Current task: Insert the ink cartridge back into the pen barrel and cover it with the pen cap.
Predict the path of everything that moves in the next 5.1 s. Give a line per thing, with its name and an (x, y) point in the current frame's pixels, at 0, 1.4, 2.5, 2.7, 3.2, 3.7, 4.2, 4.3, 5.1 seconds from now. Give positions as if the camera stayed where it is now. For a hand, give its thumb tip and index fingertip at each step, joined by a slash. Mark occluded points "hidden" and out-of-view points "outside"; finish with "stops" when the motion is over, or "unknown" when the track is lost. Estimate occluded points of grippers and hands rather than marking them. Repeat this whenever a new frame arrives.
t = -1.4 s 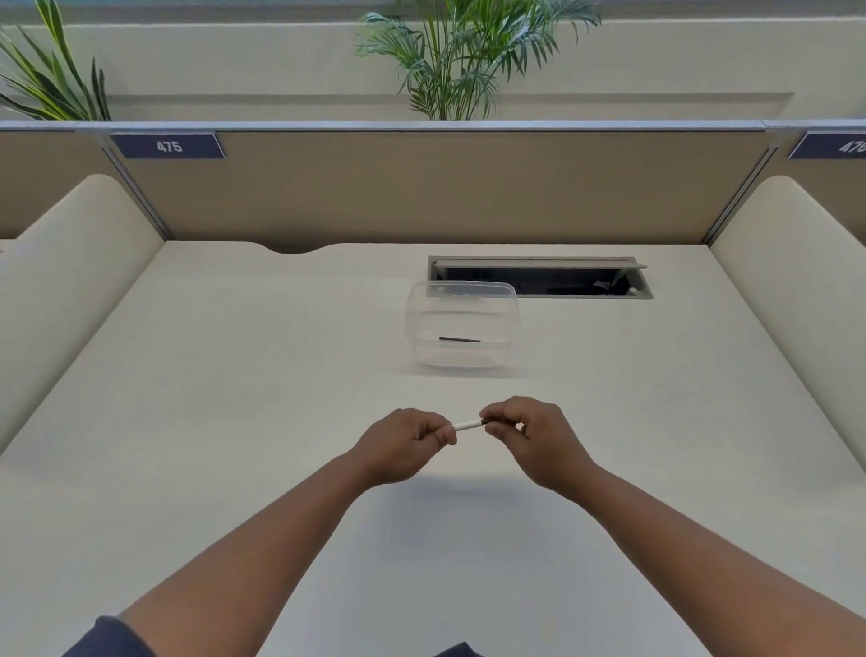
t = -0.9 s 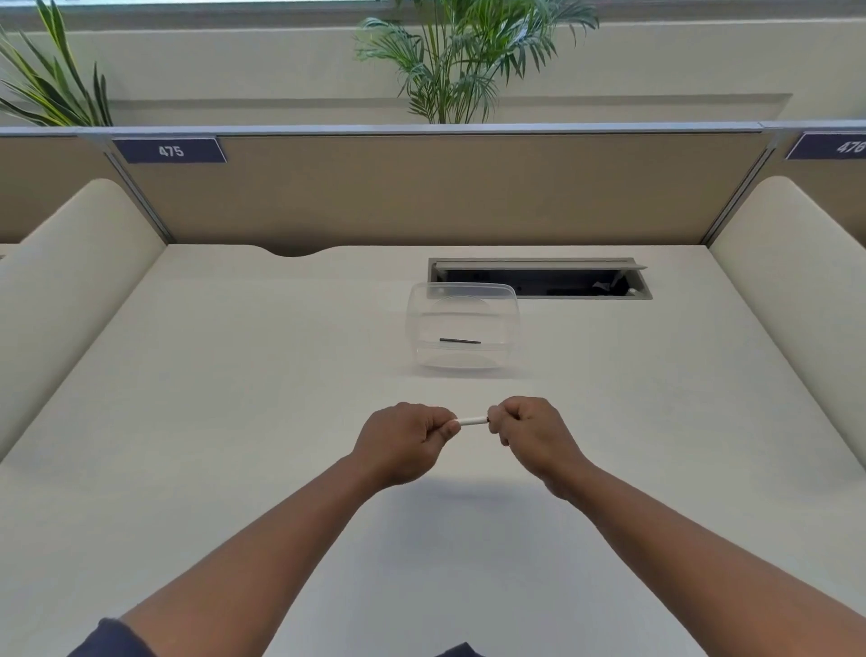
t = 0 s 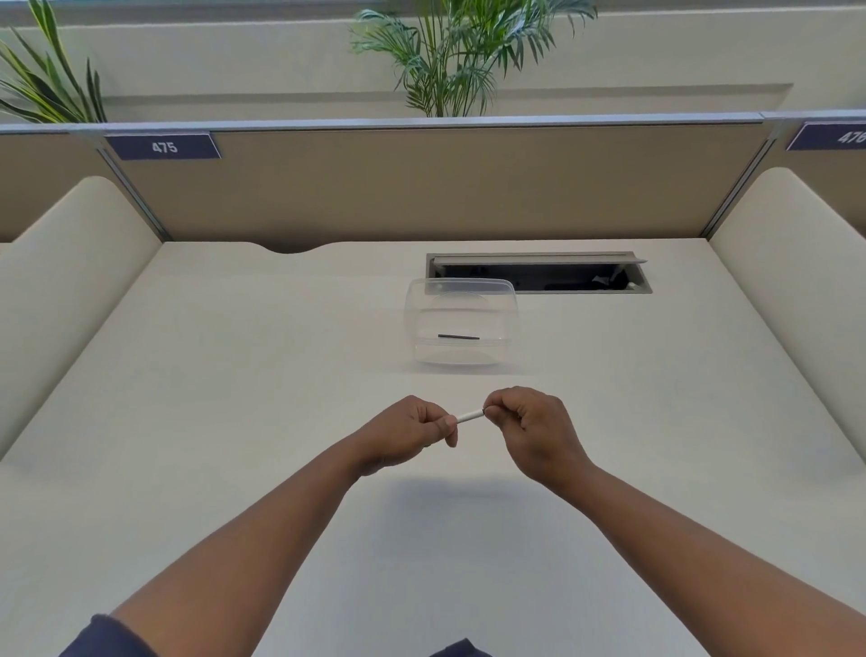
white pen with black cap: (461, 419) (461, 431) (465, 429) (460, 428) (456, 435) (462, 426) (466, 419) (465, 423) (471, 426)
left hand: (456, 417)/(452, 447) (453, 429)/(444, 454) (450, 423)/(435, 443) (454, 425)/(447, 456) (453, 438)/(439, 467) (456, 422)/(442, 455) (459, 417)/(448, 450) (458, 421)/(448, 453) (461, 420)/(447, 439)
right hand: (493, 409)/(489, 416) (488, 428)/(482, 438) (492, 433)/(489, 439) (492, 424)/(488, 430) (491, 422)/(486, 419) (500, 413)/(494, 423) (498, 416)/(490, 425) (496, 417)/(490, 423) (497, 429)/(492, 440)

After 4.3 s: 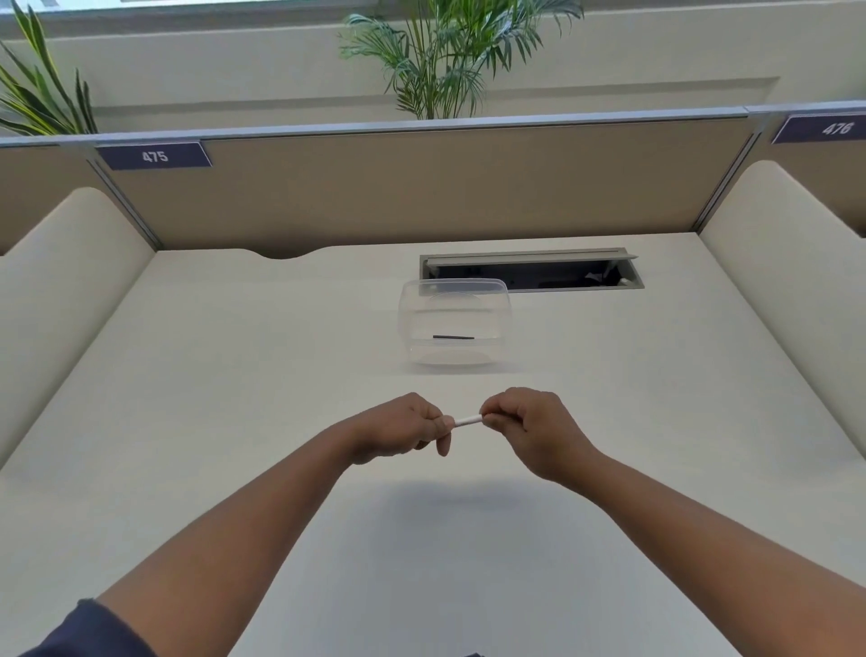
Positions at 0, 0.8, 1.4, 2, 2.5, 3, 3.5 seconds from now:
left hand: (453, 420)/(444, 453) (456, 420)/(443, 439) (425, 411)/(435, 405) (410, 417)/(424, 414) (413, 427)/(425, 425) (418, 433)/(425, 429) (419, 437)/(423, 424)
right hand: (491, 415)/(485, 421) (493, 427)/(487, 438) (513, 410)/(507, 414) (504, 422)/(496, 422) (500, 427)/(496, 429) (505, 431)/(496, 431) (506, 434)/(497, 426)

